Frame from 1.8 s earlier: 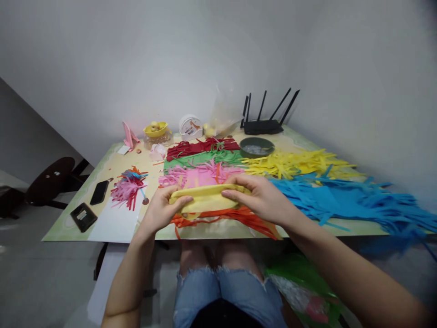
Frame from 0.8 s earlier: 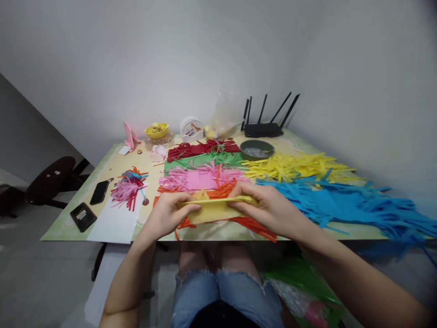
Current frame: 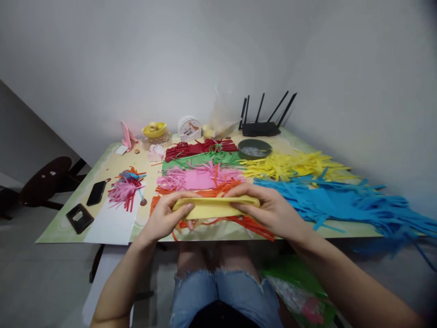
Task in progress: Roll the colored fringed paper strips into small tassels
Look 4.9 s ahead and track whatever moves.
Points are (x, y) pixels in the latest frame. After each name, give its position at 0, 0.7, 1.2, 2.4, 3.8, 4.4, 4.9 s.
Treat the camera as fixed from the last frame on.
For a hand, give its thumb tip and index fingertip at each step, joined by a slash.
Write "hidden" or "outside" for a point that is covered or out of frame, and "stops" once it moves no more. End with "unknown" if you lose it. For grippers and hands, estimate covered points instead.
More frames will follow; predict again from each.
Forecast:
yellow fringed paper sheet: (213, 207) (211, 213) (210, 210) (209, 212) (215, 219) (210, 194) (216, 173)
left hand: (195, 208)/(197, 207) (191, 222)/(194, 231) (193, 214)/(194, 212) (194, 218)/(186, 232) (210, 219)/(211, 229) (202, 195)/(211, 191) (203, 168)/(205, 169)
right hand: (234, 205)/(227, 204) (234, 212)/(232, 219) (229, 207)/(227, 207) (223, 211)/(219, 205) (230, 223)/(221, 230) (211, 195)/(210, 201) (208, 169)/(205, 169)

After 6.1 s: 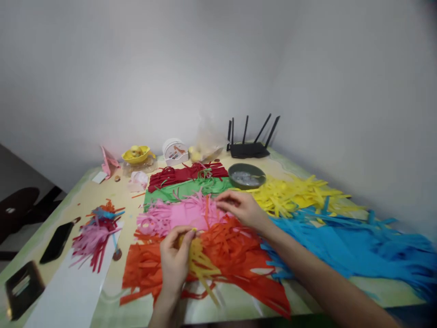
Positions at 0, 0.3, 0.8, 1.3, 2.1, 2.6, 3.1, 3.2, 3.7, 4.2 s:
yellow fringed paper sheet: (199, 255) (201, 277) (194, 314) outside outside outside outside outside outside (194, 326)
left hand: (192, 233)/(193, 233) (194, 266)/(198, 268) (178, 313)/(181, 313) outside outside outside outside outside outside outside
right hand: (217, 200)/(217, 200) (202, 266)/(199, 262) (189, 320)/(181, 314) outside outside outside outside outside outside outside

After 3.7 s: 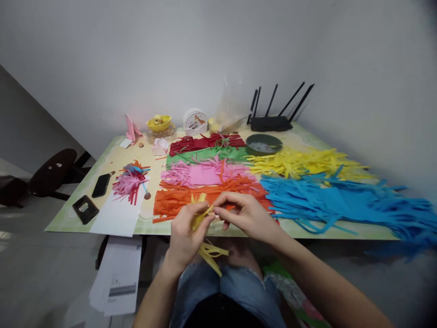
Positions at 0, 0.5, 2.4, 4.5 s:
yellow fringed paper sheet: (206, 228) (209, 225) (127, 191) (127, 191)
left hand: (208, 217)/(209, 211) (204, 213)/(199, 217) (83, 188)/(74, 191) (94, 201)/(84, 202)
right hand: (212, 210)/(213, 213) (215, 208)/(217, 212) (209, 151)/(207, 155) (211, 159)/(208, 156)

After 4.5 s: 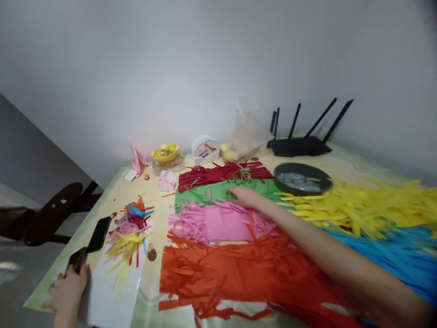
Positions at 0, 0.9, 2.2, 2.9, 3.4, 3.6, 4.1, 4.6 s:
green fringed paper sheet: (222, 192) (226, 189) (194, 171) (178, 246) outside outside outside outside
black rectangular device with label: (75, 265) (72, 276) stops
left hand: (86, 264)/(75, 263) (226, 200)/(224, 197) unknown
right hand: (232, 199)/(227, 194) (231, 196)/(229, 200) (218, 187)/(219, 184) (219, 309)/(184, 272) outside outside outside outside

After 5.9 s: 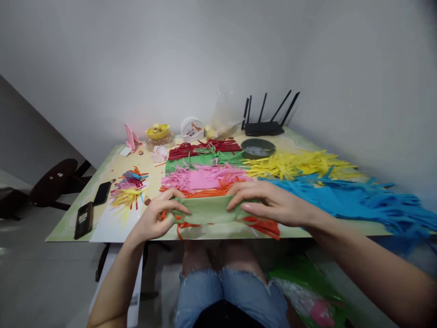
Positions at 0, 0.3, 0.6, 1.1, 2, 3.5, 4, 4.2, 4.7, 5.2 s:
green fringed paper sheet: (210, 209) (207, 203) (218, 215) (230, 198) (218, 205) (220, 204) (220, 202) (220, 204) (218, 202) (218, 207)
left hand: (176, 215)/(190, 216) (196, 217)/(203, 199) (216, 221)/(217, 211) (205, 200)/(202, 209) (201, 196)/(200, 200) (193, 210)/(204, 213) (206, 207)/(205, 201) (205, 206)/(199, 206) (200, 207)/(207, 213) (202, 211)/(201, 207)
right hand: (237, 206)/(231, 214) (228, 207)/(215, 201) (236, 212)/(216, 210) (256, 204)/(239, 183) (232, 201)/(241, 205) (247, 203)/(244, 206) (237, 202)/(232, 196) (237, 203)/(237, 205) (239, 202)/(237, 208) (236, 206)/(231, 199)

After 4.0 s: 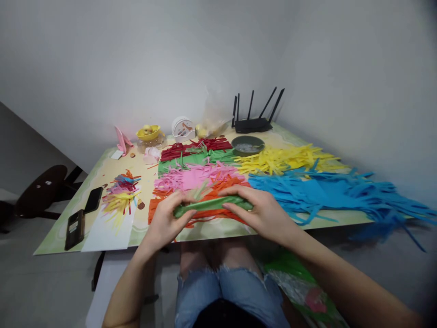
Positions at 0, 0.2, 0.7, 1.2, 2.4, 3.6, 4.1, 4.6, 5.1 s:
green fringed paper sheet: (209, 205) (208, 207) (207, 206) (208, 211) (214, 220) (214, 175) (203, 182) (208, 185) (210, 188)
left hand: (195, 211)/(194, 204) (195, 210)/(189, 211) (189, 212)/(196, 217) (192, 215)/(191, 211) (209, 224)/(211, 232) (207, 181)/(209, 179) (195, 165)/(195, 171) (201, 170)/(200, 175) (205, 171)/(206, 173)
right hand: (225, 204)/(220, 198) (225, 205)/(226, 207) (227, 204)/(226, 210) (224, 208)/(220, 201) (227, 218)/(220, 228) (210, 179)/(208, 180) unknown

